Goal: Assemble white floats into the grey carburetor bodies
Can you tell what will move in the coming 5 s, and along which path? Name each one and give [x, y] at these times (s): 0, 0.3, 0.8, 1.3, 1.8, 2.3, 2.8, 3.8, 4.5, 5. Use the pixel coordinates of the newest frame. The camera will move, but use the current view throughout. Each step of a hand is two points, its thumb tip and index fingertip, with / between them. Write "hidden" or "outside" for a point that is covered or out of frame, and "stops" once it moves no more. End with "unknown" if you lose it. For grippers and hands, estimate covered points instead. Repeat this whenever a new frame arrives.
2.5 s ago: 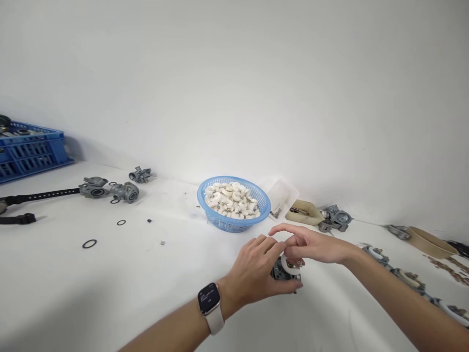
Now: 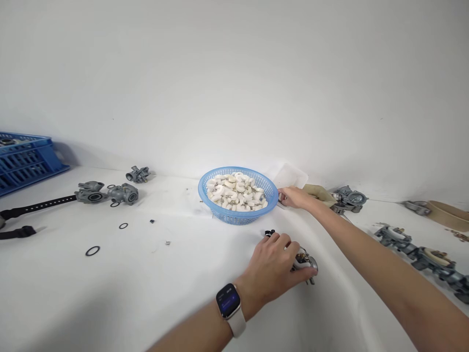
left hand: [317, 274]/[296, 258] [316, 274]/[296, 257] [314, 278]/[299, 254] [302, 265]/[302, 250] stops
right hand: [277, 202]/[276, 198] [279, 195]/[280, 193] [303, 229]/[302, 226] [307, 241]/[306, 240] [308, 244]/[306, 244] [308, 245]/[302, 246] [309, 245]/[301, 248] [309, 240]/[304, 249] stops

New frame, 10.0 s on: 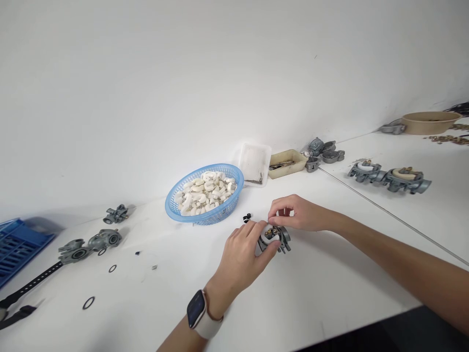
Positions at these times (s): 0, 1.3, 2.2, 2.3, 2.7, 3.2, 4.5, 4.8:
right hand: [270, 221]/[271, 226] [270, 220]/[273, 226] [271, 228]/[268, 226] [271, 229]/[268, 226] [276, 235]/[267, 225] stops

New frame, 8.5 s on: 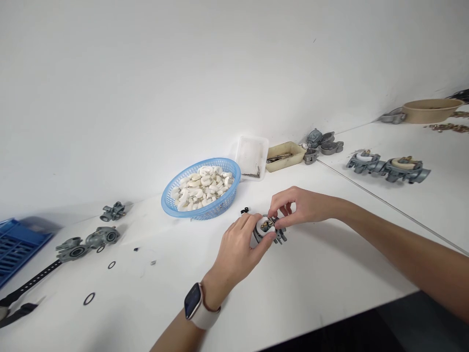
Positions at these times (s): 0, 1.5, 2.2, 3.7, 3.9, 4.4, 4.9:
right hand: [276, 229]/[270, 223] [275, 229]/[271, 223] [275, 233]/[265, 221] [277, 242]/[261, 222] stops

